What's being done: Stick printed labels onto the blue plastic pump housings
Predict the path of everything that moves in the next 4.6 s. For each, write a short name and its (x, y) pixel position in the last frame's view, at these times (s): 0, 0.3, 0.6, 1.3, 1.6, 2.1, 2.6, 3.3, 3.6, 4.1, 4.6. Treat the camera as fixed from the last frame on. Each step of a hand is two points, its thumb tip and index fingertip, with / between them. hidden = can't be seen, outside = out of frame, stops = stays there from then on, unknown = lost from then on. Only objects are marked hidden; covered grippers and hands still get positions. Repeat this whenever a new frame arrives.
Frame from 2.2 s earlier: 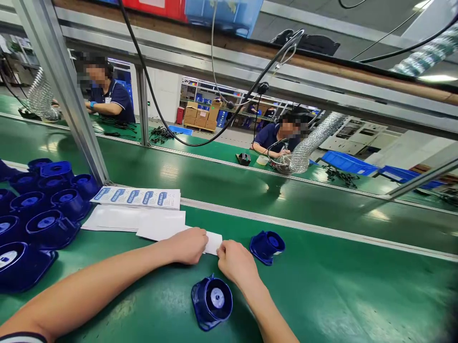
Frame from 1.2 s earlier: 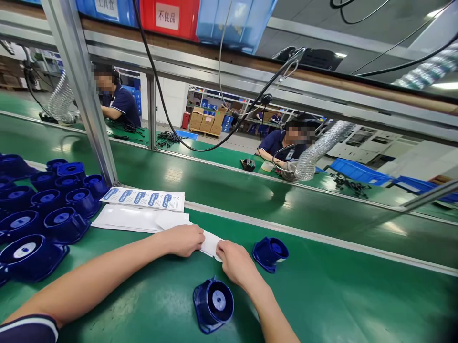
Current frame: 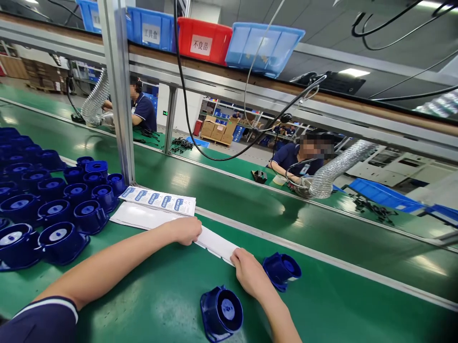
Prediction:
blue plastic pump housing: (222, 313) (222, 313) (222, 313) (222, 313) (222, 313) (222, 313) (222, 310) (228, 275) (217, 266) (219, 272) (223, 255)
white backing sheet of printed labels: (205, 239) (204, 238) (206, 239) (216, 250) (234, 254) (188, 231) (179, 228) stops
blue and white printed label: hidden hidden hidden (185, 239) (209, 256) (258, 232) (268, 225) (243, 228) (242, 228) (244, 227) (240, 228)
left hand: (198, 244)/(197, 239) (197, 237)/(196, 233) (191, 236)/(191, 230) (199, 231)/(189, 230) (221, 251)/(212, 251) (172, 216)/(166, 215) outside/(240, 296) (221, 305)/(219, 249) (219, 292)/(216, 241) (222, 303)/(221, 250) (220, 276)/(221, 233)
right hand: (234, 254)/(235, 265) (234, 254)/(236, 265) (235, 254)/(236, 265) (244, 251)/(244, 240) (226, 255)/(215, 248) (269, 241)/(267, 239) (258, 239)/(274, 231) (242, 252)/(249, 236) (232, 263)/(246, 238) (235, 259)/(247, 238) (228, 270)/(241, 241)

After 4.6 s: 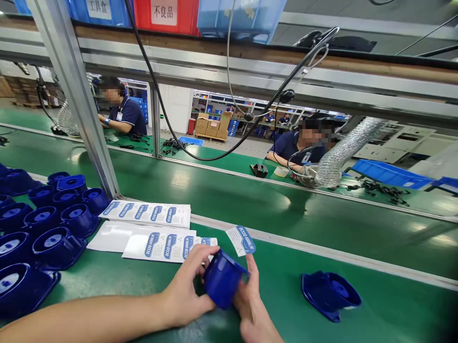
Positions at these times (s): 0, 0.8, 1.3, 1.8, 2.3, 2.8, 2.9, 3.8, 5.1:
blue plastic pump housing: (224, 279) (253, 272) (253, 273) (248, 279) (215, 284) (210, 275) (209, 274) (209, 279) (208, 280)
blue and white printed label: (241, 240) (252, 238) (251, 238) (261, 242) (247, 264) (251, 258) (252, 261) (239, 292) (229, 299)
left hand: (222, 310)/(218, 250) (194, 256)/(238, 256) (194, 250)/(229, 258) (206, 266)/(227, 256) (225, 324)/(212, 259) (218, 306)/(207, 251) (218, 305)/(207, 250) (216, 308)/(213, 257) (214, 308)/(219, 259)
right hand: (230, 307)/(245, 254) (259, 262)/(258, 248) (256, 263)/(257, 248) (240, 262)/(264, 250) (251, 273)/(255, 265) (258, 273)/(256, 271) (259, 274)/(259, 268) (243, 287)/(251, 298) (229, 287)/(238, 307)

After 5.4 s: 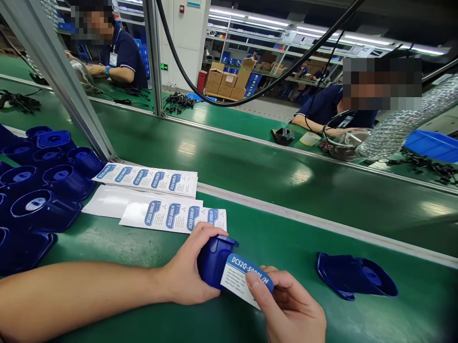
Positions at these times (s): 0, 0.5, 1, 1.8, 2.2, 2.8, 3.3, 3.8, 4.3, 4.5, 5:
blue and white printed label: (246, 281) (237, 280) stops
right hand: (246, 274)/(255, 290) (240, 271)/(248, 288) (240, 270)/(248, 286) (239, 268)/(247, 285) (239, 270)/(247, 284) (239, 267)/(246, 282) (241, 271)/(249, 285) (240, 271)/(248, 285) (238, 268)/(247, 283) stops

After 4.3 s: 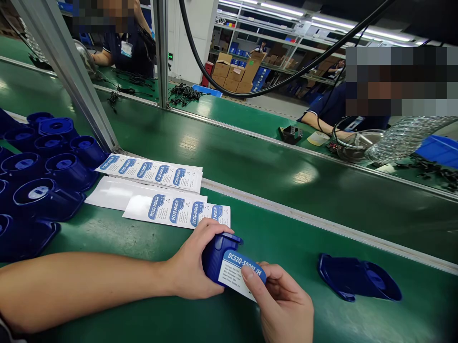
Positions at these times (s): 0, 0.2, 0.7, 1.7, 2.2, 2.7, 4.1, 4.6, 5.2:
blue and white printed label: (242, 275) (242, 275) (241, 275) (238, 271) (241, 275) (240, 275) (272, 285) (244, 279) (243, 279)
right hand: (244, 266)/(251, 281) (244, 266)/(251, 280) (243, 268)/(249, 279) (245, 263)/(259, 258) (258, 259)/(252, 251) (249, 265)/(243, 269) (261, 279)/(267, 286) (242, 271)/(247, 285) (240, 270)/(245, 286)

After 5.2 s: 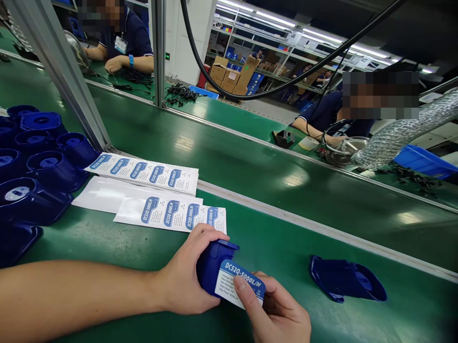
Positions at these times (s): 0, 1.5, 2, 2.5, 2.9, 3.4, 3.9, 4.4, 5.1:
blue plastic pump housing: (215, 267) (216, 269) (217, 271) (218, 271) (219, 276) (221, 284) (219, 247) (229, 255) (228, 271)
blue and white printed label: (239, 285) (238, 283) (236, 282) (234, 282) (227, 286) (226, 298) (230, 251) (241, 260) (239, 276)
left hand: (219, 293)/(232, 242) (218, 294)/(232, 244) (220, 292)/(232, 249) (220, 287)/(231, 248) (215, 293)/(237, 261) (224, 306)/(246, 277) (223, 273)/(213, 223) (221, 270)/(222, 222) (228, 292)/(225, 248)

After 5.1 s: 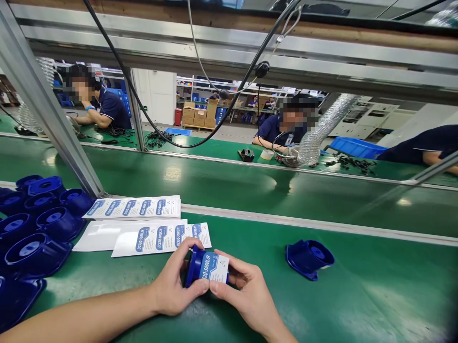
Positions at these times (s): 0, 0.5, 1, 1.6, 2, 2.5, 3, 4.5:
blue plastic pump housing: (207, 268) (205, 269) (203, 271) (201, 272) (202, 273) (203, 279) (200, 277) (199, 282)
blue and white printed label: (215, 269) (213, 269) (210, 271) (209, 274) (208, 277) (209, 287) (204, 280) (204, 287)
left hand: (207, 282)/(203, 251) (206, 282)/(201, 252) (204, 280)/(200, 255) (205, 274)/(199, 262) (205, 276)/(195, 260) (206, 266)/(195, 263) (200, 249)/(193, 256) (195, 257)/(196, 257)
right hand: (210, 285)/(210, 253) (210, 284)/(210, 255) (209, 281)/(209, 256) (209, 277)/(208, 260) (208, 278)/(208, 259) (210, 268)/(208, 258) (192, 301)/(194, 259) (189, 291)/(189, 285)

